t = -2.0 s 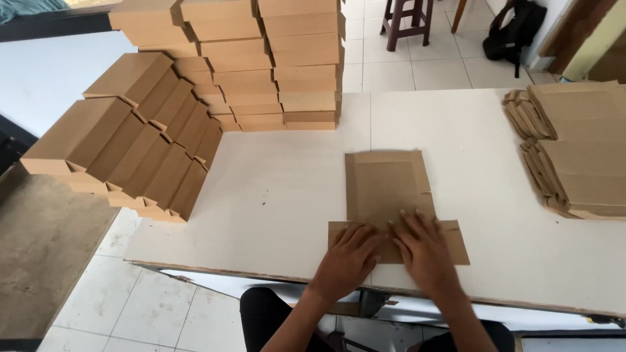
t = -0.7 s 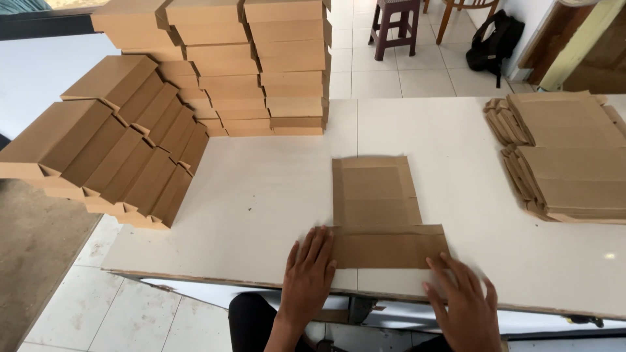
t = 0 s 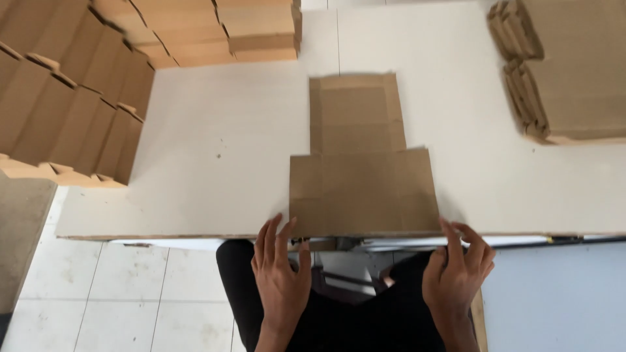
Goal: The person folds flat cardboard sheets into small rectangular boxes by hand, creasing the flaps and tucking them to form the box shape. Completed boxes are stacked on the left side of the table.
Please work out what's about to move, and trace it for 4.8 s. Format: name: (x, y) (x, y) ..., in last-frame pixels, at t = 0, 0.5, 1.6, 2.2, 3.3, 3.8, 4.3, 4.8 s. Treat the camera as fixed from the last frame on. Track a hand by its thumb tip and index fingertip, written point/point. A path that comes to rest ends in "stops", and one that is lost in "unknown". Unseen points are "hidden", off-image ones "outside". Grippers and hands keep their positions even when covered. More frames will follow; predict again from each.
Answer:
brown cardboard box blank: (360, 161) (355, 159) (363, 169) (357, 154) (363, 156) (355, 150) (360, 147) (367, 146)
left hand: (305, 243)/(295, 221) (314, 240)/(299, 221) (348, 237)/(338, 207) (351, 230)/(343, 200) (347, 225)/(347, 211) (325, 186)/(302, 160) (354, 186)/(341, 145) (366, 190)/(360, 174)
right hand: (446, 250)/(441, 221) (400, 226)/(434, 221) (429, 230)/(451, 200) (360, 258)/(372, 222) (388, 226)/(388, 205) (399, 172)/(431, 162) (349, 185)/(360, 153) (368, 186)/(378, 189)

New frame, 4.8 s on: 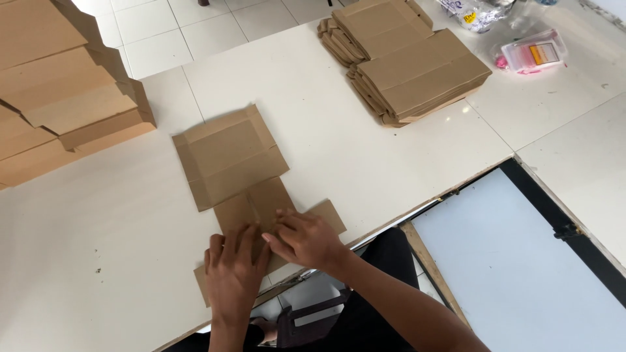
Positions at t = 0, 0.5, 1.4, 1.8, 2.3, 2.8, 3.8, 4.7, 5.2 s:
left hand: (268, 238)/(255, 226) (252, 237)/(240, 216) (243, 202)/(224, 189) (225, 202)/(215, 184) (214, 171)/(189, 148) (232, 170)/(233, 157) (202, 152)/(183, 133) (212, 146)/(201, 124) (210, 150)/(214, 123)
right hand: (265, 237)/(278, 233) (270, 220)/(269, 208) (244, 204)/(246, 188) (253, 187)/(253, 173) (238, 158)/(238, 138) (234, 164)/(243, 165) (246, 128)/(242, 107) (221, 135)/(215, 120) (229, 131)/(210, 110)

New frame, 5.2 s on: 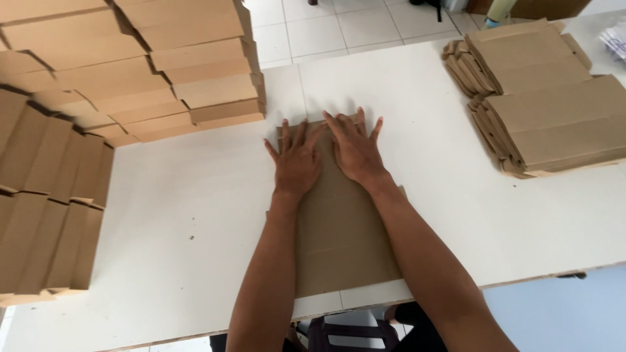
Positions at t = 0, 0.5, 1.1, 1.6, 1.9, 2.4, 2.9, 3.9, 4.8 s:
left hand: (314, 154)/(324, 128) (322, 147)/(319, 139) (298, 154)/(297, 141) (323, 156)/(326, 135) (302, 154)/(301, 136) (303, 156)/(276, 137) (298, 159)/(296, 124) (320, 155)/(319, 142) (310, 168)/(291, 161)
right hand: (336, 139)/(325, 115) (336, 137)/(338, 136) (363, 135)/(364, 130) (328, 150)/(326, 133) (350, 142)/(348, 128) (356, 142)/(359, 124) (343, 146)/(347, 123) (331, 165)/(328, 157) (360, 186)/(377, 158)

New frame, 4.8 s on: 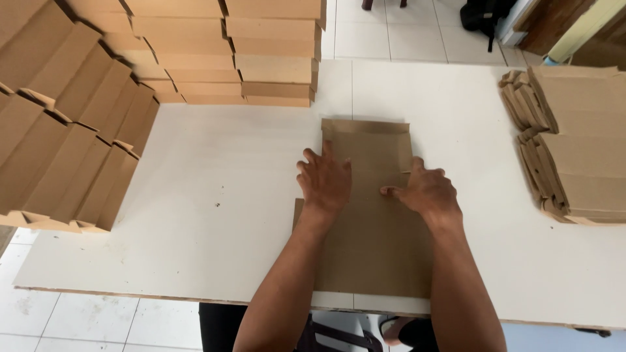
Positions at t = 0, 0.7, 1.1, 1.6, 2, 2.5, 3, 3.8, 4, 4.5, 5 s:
brown cardboard box blank: (369, 205) (363, 207) (368, 212) (365, 214) (366, 215) (366, 215) (363, 221) (375, 230) (374, 230) (375, 239) (379, 228)
left hand: (346, 163)/(328, 152) (364, 170)/(356, 159) (337, 214)/(342, 200) (319, 251)/(304, 235) (319, 251)/(324, 236) (352, 261)/(353, 235) (353, 258)/(346, 228) (347, 287)/(350, 268) (353, 304)/(346, 275) (336, 328)/(346, 298) (353, 288)/(361, 254)
right hand: (393, 191)/(416, 167) (374, 181)/(374, 166) (404, 227)/(396, 190) (400, 243)/(445, 227) (395, 241)/(427, 222) (415, 237)/(435, 215) (362, 294)/(363, 258) (374, 311)/(380, 272) (383, 306)/(383, 267) (393, 326)/(386, 294) (374, 270)/(374, 237)

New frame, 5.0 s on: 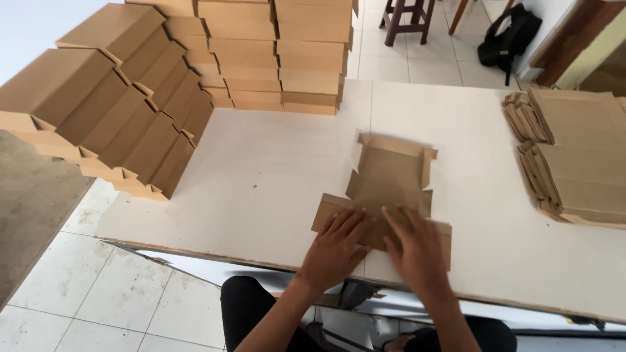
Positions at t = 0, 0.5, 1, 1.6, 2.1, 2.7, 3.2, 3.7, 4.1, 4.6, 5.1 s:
brown cardboard box blank: (389, 200) (387, 198) (375, 190) (368, 199) (370, 206) (375, 207) (371, 208) (365, 213) (368, 194) (372, 183) (376, 178)
left hand: (366, 248)/(374, 219) (366, 244)/(374, 218) (365, 243)/(366, 214) (347, 262)/(346, 241) (325, 262)/(318, 245) (338, 247)/(317, 219) (332, 233)/(299, 200) (315, 274)/(327, 251) (321, 240)/(298, 206) (328, 213)/(302, 185) (331, 208)/(320, 170)
right hand: (385, 239)/(385, 209) (436, 264)/(435, 234) (381, 242)/(394, 204) (413, 257)/(416, 253) (410, 269)/(445, 243) (410, 251)/(446, 236) (409, 233)/(441, 217) (385, 290)/(399, 252) (431, 254)/(416, 242) (432, 222)/(432, 208) (436, 222)/(442, 193)

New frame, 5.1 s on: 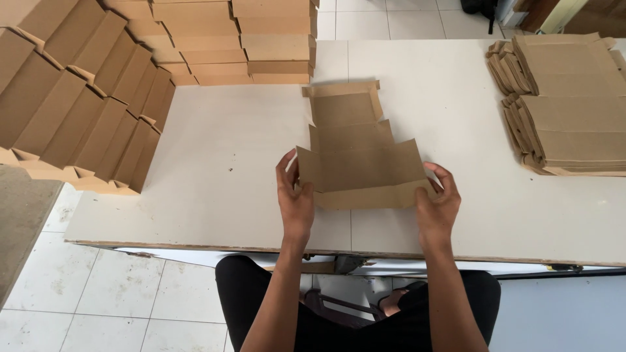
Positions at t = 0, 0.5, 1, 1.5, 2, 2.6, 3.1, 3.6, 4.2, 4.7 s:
brown cardboard box blank: (356, 152) (350, 134) (351, 131) (352, 129) (352, 130) (360, 130) (359, 151) (359, 153) (355, 155) (350, 147)
left hand: (311, 188)/(296, 149) (316, 141)/(299, 130) (326, 143)/(322, 126) (326, 142)/(323, 125) (324, 142)/(323, 120) (326, 124)/(326, 116) (311, 132)/(333, 117) (324, 132)/(322, 117) (324, 173)/(315, 149) (317, 157)/(312, 137)
right hand: (421, 192)/(426, 162) (404, 143)/(420, 141) (382, 143)/(393, 121) (381, 140)/(382, 129) (381, 142)/(378, 135) (390, 136)/(395, 119) (416, 137)/(399, 118) (393, 148)/(393, 131) (387, 158)/(390, 136) (386, 157)/(387, 137)

